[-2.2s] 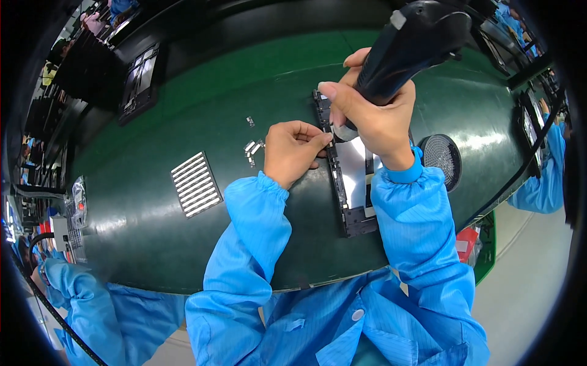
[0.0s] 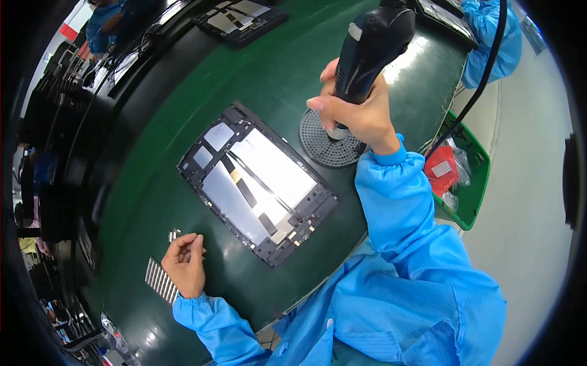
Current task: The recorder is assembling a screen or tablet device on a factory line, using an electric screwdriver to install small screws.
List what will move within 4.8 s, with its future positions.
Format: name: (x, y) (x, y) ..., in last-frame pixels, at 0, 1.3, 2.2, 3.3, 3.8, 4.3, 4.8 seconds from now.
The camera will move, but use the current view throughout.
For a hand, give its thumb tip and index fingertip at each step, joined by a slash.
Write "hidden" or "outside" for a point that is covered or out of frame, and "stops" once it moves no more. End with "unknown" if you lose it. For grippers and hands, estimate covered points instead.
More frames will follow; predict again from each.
black electric screwdriver: (365, 59) (143, 126) (142, 143) (271, 122) (242, 166) (269, 126) (371, 29)
black-framed tablet screen assembly: (257, 183) (257, 183) (257, 183) (144, 152) (113, 146) stops
black-framed tablet screen assembly: (240, 20) (240, 20) (240, 20) (240, 20) (240, 20) (184, 72) (255, 187)
left hand: (200, 240)/(196, 237) (212, 213)/(213, 206) (213, 215)/(213, 206) (183, 179)/(171, 172) (197, 108)/(195, 92) (172, 99)/(167, 86) (291, 253)/(277, 234)
right hand: (312, 103)/(323, 74) (144, 184)/(140, 158) (147, 197)/(143, 177) (225, 180)/(222, 144) (220, 207)/(221, 187) (236, 174)/(238, 145) (316, 68)/(324, 40)

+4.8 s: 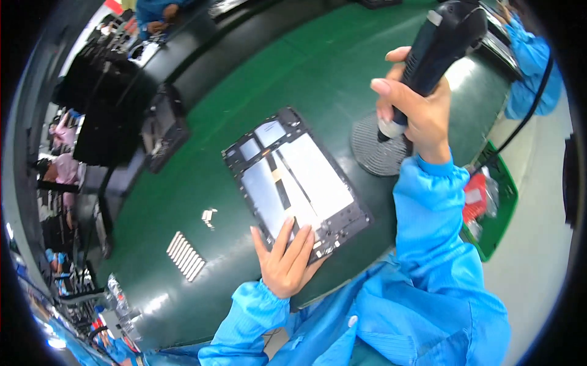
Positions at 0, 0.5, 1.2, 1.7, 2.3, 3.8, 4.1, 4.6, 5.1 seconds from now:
black electric screwdriver: (431, 57) (431, 81) (428, 85) (304, 106) (238, 115) (242, 112) (237, 124) (241, 125) (251, 127)
black-framed tablet screen assembly: (293, 185) (309, 181) (309, 187) stops
left hand: (318, 255)/(310, 234) (339, 254)/(337, 236) (269, 233)/(266, 225) (264, 188)/(261, 188) stops
right hand: (377, 86)/(386, 59) (380, 105)/(392, 83) (373, 107)/(384, 82) (247, 175)/(240, 130) (213, 178)/(206, 144) (215, 172)/(209, 138) (211, 181)/(205, 150) (216, 187)/(212, 161) (221, 179)/(221, 148)

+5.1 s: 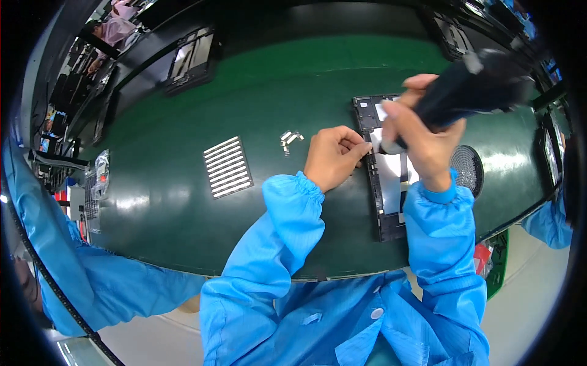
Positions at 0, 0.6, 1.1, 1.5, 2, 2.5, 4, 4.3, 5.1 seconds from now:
black electric screwdriver: (454, 94) (528, 149) (521, 151) (512, 144) (512, 144) (529, 146) (448, 78) (511, 120) (468, 138)
black-framed tablet screen assembly: (400, 167) (400, 167) (400, 167) (400, 167) (400, 167) (400, 167) (400, 167) (402, 158) (335, 17)
left hand: (363, 147)/(358, 146) (275, 137)/(271, 136) (335, 160)/(333, 151) (332, 163)/(332, 159) (335, 160)/(336, 150) (358, 169)/(359, 159) (351, 162)/(358, 152) (408, 255)/(427, 232) (316, 63)/(326, 50)
right hand: (387, 108)/(401, 84) (501, 140)/(510, 127) (487, 142)/(498, 134) (477, 139)/(488, 133) (478, 139)/(488, 133) (492, 128)/(505, 108) (385, 89)/(398, 71) (466, 101)/(484, 87) (437, 154)/(450, 129)

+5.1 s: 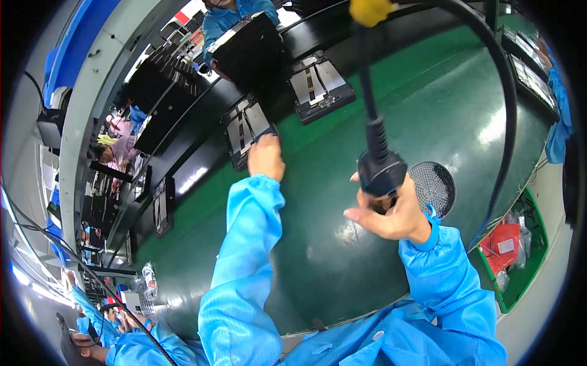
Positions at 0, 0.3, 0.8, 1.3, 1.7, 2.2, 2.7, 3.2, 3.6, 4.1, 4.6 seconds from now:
black electric screwdriver: (381, 178) (374, 189) (392, 169) (475, 127) (464, 124) (454, 123) (462, 138) (378, 169) (294, 174) (301, 181) (327, 182)
black-framed tablet screen assembly: (249, 131) (220, 151) stops
black-framed tablet screen assembly: (319, 87) (319, 87) (322, 102) (354, 217) (357, 225) (356, 230) stops
left hand: (273, 156)/(275, 142) (320, 126)/(324, 103) (316, 140)/(316, 118) (350, 287)/(360, 262) (318, 226)/(301, 194) (309, 221)/(306, 208) (310, 232)/(306, 227) (315, 222)/(316, 223) (317, 224)/(315, 226) stops
right hand: (349, 213)/(356, 184) (345, 222)/(363, 188) (366, 189)/(376, 160) (430, 147)/(441, 126) (423, 146)/(434, 127) (415, 147)/(429, 132) (419, 152)/(431, 131) (324, 204)/(331, 171) (270, 217)/(272, 194) (274, 223)/(276, 205) (287, 215)/(290, 189)

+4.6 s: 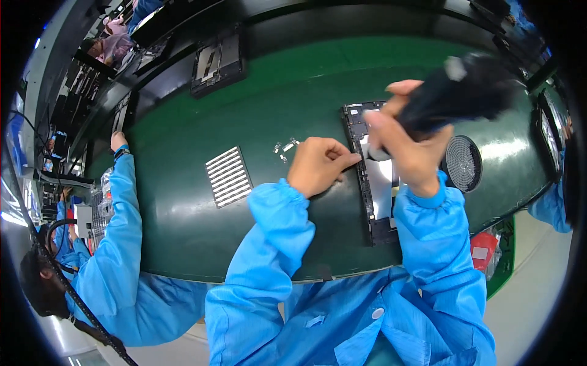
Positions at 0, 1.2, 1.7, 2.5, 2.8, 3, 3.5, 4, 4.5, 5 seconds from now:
black electric screwdriver: (440, 99) (513, 127) (528, 139) (391, 62) (391, 65) (392, 78) (423, 75) (502, 118) (451, 120) (448, 116)
black-framed tablet screen assembly: (389, 172) (389, 172) (389, 172) (389, 172) (389, 172) (389, 172) (389, 172) (387, 167) (305, 38) (281, 47)
left hand: (347, 156)/(342, 157) (286, 148)/(282, 142) (319, 154)/(320, 147) (325, 141)/(325, 132) (323, 140)/(325, 133) (317, 141)/(323, 134) (312, 140)/(322, 129) (392, 246)/(400, 226) (311, 73)/(312, 57) (343, 147)/(346, 136)
right hand: (368, 119)/(384, 91) (483, 123)/(493, 118) (497, 122)/(507, 107) (334, 95)/(344, 73) (334, 100)/(346, 77) (329, 111)/(342, 89) (357, 92)/(369, 63) (469, 101)/(481, 91) (413, 128)/(427, 128) (412, 132)/(444, 99)

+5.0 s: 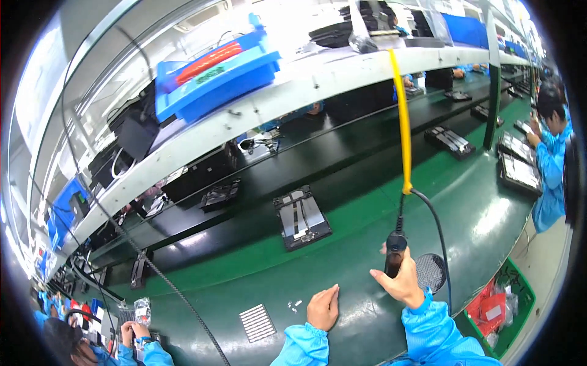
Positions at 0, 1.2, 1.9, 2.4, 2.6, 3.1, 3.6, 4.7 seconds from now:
black electric screwdriver: (394, 254) (390, 236) stops
red bubble-wrap pouch: (206, 62) (221, 52) (187, 43) (236, 146) (288, 238) (312, 295) (307, 292) (311, 291)
left hand: (337, 293)/(338, 286) (349, 297)/(352, 289) (350, 298)/(353, 291) (347, 295)/(345, 288) (337, 295)/(335, 287) (302, 309)/(304, 290) (317, 314)/(298, 296) (314, 307)/(300, 292)
right hand: (374, 274)/(392, 243) (233, 45)/(235, 38) (221, 28)/(223, 20) (312, 16)/outside (378, 215)/(359, 197) (346, 283)/(337, 270) (323, 297)/(325, 262) (356, 258)/(342, 261)

